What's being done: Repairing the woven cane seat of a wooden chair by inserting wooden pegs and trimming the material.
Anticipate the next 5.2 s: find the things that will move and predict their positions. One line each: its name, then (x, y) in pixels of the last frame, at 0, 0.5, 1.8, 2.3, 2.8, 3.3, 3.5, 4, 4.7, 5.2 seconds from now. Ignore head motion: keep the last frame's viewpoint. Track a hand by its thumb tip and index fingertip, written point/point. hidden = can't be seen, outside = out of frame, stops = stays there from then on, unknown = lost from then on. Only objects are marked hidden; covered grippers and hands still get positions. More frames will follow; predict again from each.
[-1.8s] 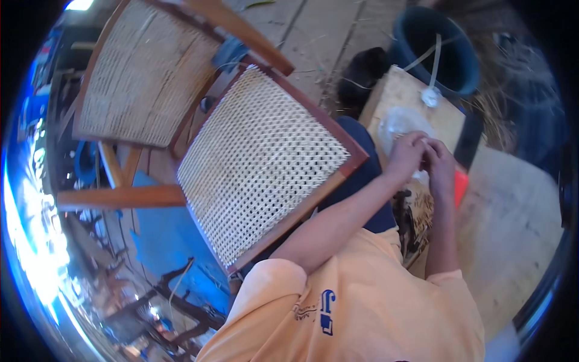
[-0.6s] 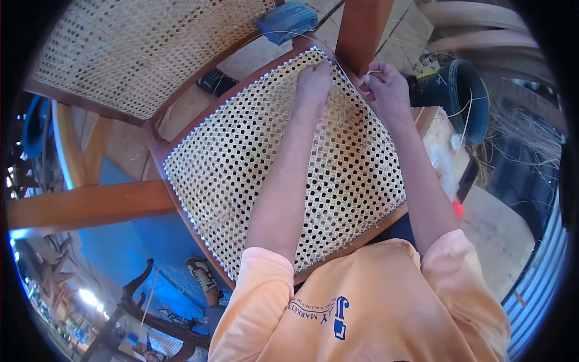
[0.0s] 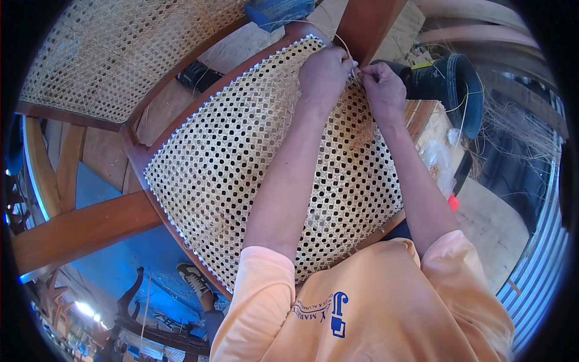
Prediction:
thin cane binding strand: (340, 39) (341, 34) (337, 40) (337, 41) hidden hidden hidden (335, 41) (328, 40) (327, 42)
small wooden peg: hidden hidden hidden hidden (320, 63) (329, 64) (360, 59) (353, 67) stops
left hand: (353, 62)/(344, 62) (359, 62)/(349, 63) (354, 65)/(346, 65) (352, 64)/(345, 63) (295, 42)/(313, 47) (308, 57)/(310, 46) (320, 54)/(324, 54) (346, 61)/(338, 62) stops
right hand: (363, 73)/(366, 72) (365, 76)/(367, 74) (364, 75)/(361, 70) (364, 79)/(364, 72) (360, 58)/(360, 54) (336, 68)/(332, 57) (362, 58)/(361, 53) (356, 66)/(358, 63) (360, 62)/(361, 58) (357, 68)/(354, 65)

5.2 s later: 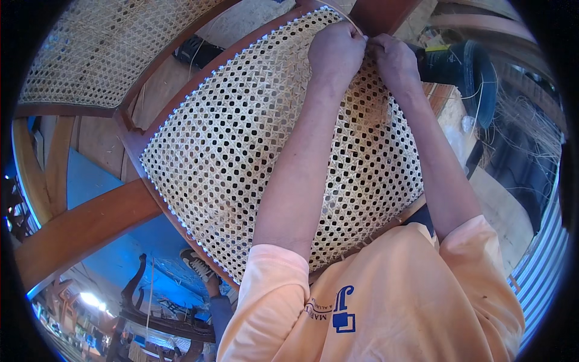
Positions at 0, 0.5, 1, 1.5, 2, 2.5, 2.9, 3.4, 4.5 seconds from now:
dark-handled metal hammer: hidden hidden hidden (422, 209) (476, 135) (404, 75) (424, 78) (402, 76) (400, 70)
thin cane binding strand: (344, 15) (346, 16) (325, 7) (313, 5) (322, 8) (329, 14) (334, 18) (341, 25) (343, 27)
left hand: (362, 37)/(357, 39) (361, 36)/(356, 38) (355, 34)/(348, 34) (349, 37)/(337, 35) (353, 38)/(335, 40) (351, 37)/(336, 39) (353, 37)/(338, 39) (352, 23)/(342, 25) (348, 22)/(340, 22)
right hand: (375, 45)/(371, 42) (374, 50)/(373, 45) (398, 58)/(395, 54) (417, 212)/(418, 211) (468, 155)/(461, 138) (420, 101)/(419, 89) (428, 90)/(427, 96) (415, 94)/(419, 91) (411, 84)/(416, 84)

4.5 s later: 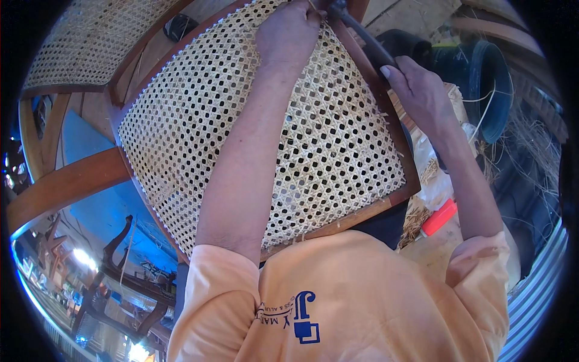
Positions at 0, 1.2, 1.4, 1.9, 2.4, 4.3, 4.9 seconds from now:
dark-handled metal hammer: (376, 52) (379, 54) (385, 45) (374, 54) (373, 54) (374, 60) (384, 62)
left hand: outside outside outside/(309, 0) (316, 0)/(309, 0) outside (309, 16)/outside (309, 17)/(302, 3)
right hand: (388, 69)/(397, 70) (387, 75)/(391, 66) (391, 68)/(393, 56) (385, 71)/(388, 61) (385, 72)/(388, 63) (388, 76)/(392, 72) (393, 82)/(396, 77)

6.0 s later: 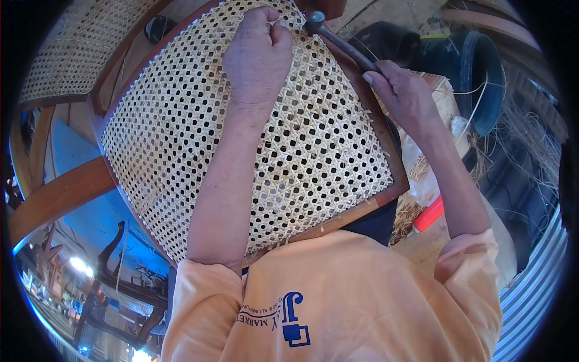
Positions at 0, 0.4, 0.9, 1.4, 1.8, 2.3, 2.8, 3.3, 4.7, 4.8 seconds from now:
dark-handled metal hammer: (359, 58) (379, 64) (381, 89) (434, 122) hidden hidden hidden hidden hidden hidden
small wooden peg: hidden hidden hidden hidden (327, 148) (307, 135) (315, 41) (338, 23) (320, 12) (319, 11)
left hand: (284, 10)/(278, 0) outside/(296, 5) (489, 346)/(501, 333) (447, 240)/(461, 211) (266, 127)/(323, 123) (238, 130)/(313, 102) (306, 33)/(315, 52) (288, 1)/(287, 4) outside outside
right hand: (372, 72)/(377, 65) (393, 87)/(395, 80) (393, 110)/(393, 102) (427, 160)/(419, 161) (390, 226)/(392, 220) (319, 141)/(317, 116) (323, 34)/(322, 29) (338, 10)/(339, 7) (325, 9)/(331, 8) (323, 10)/(328, 7)

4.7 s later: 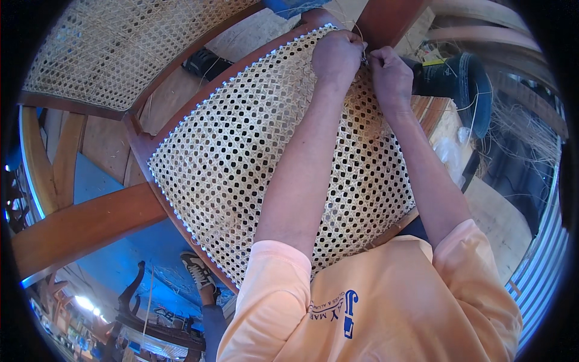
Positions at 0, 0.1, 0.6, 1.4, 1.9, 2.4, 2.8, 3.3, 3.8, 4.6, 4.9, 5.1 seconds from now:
thin cane binding strand: (356, 26) (356, 27) (345, 24) (341, 27) (343, 27) (344, 28) (341, 27) (329, 25) (341, 23) (337, 21) (343, 26) (344, 26)
left hand: (366, 44)/(356, 43) (365, 44)/(356, 43) (359, 44)/(353, 44) (357, 46)/(352, 46) (355, 46)/(351, 47) (355, 45)/(351, 44) (352, 45)/(349, 44) (349, 46)/(342, 42) (346, 46)/(337, 44) (350, 51)/(337, 50) stops
right hand: (372, 54)/(375, 53) (370, 55)/(373, 53) (372, 53)/(371, 47) (370, 52)/(372, 49) (368, 53)/(368, 49) (369, 55)/(366, 50) (367, 57)/(367, 51) (461, 147)/(456, 145) (417, 221)/(412, 216) (415, 104)/(414, 90) (415, 99)/(416, 85) (410, 101)/(411, 91)

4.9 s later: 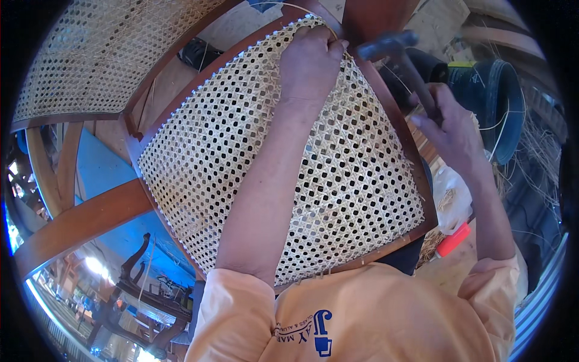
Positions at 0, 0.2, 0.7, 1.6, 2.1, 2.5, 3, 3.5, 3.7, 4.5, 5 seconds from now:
dark-handled metal hammer: (420, 89) (408, 91) (391, 85) (391, 84) (432, 243) (406, 243) (417, 250) stops
small bunch of wooden pegs: hidden hidden hidden hidden hidden hidden (430, 182) (445, 191) (451, 202) (461, 201) (435, 205)
left hand: (342, 44)/(329, 43) (342, 44)/(330, 43) (339, 41)/(330, 40) (336, 39)/(330, 39) (346, 52)/(305, 20) (354, 93)/(308, 52) (372, 134)/(340, 91) (468, 195)/(471, 183) (457, 194)/(455, 189) (460, 201)/(458, 196) (449, 186)/(449, 178)
right hand: (417, 113)/(423, 94) (412, 114)/(416, 100) (402, 108)/(405, 100) (401, 103)/(406, 94) (423, 249)/(423, 248) (402, 251)/(406, 246) (434, 185)/(437, 181) (447, 191)/(445, 188) (454, 196)/(450, 195) (468, 200)/(467, 195) (485, 189)/(483, 181)

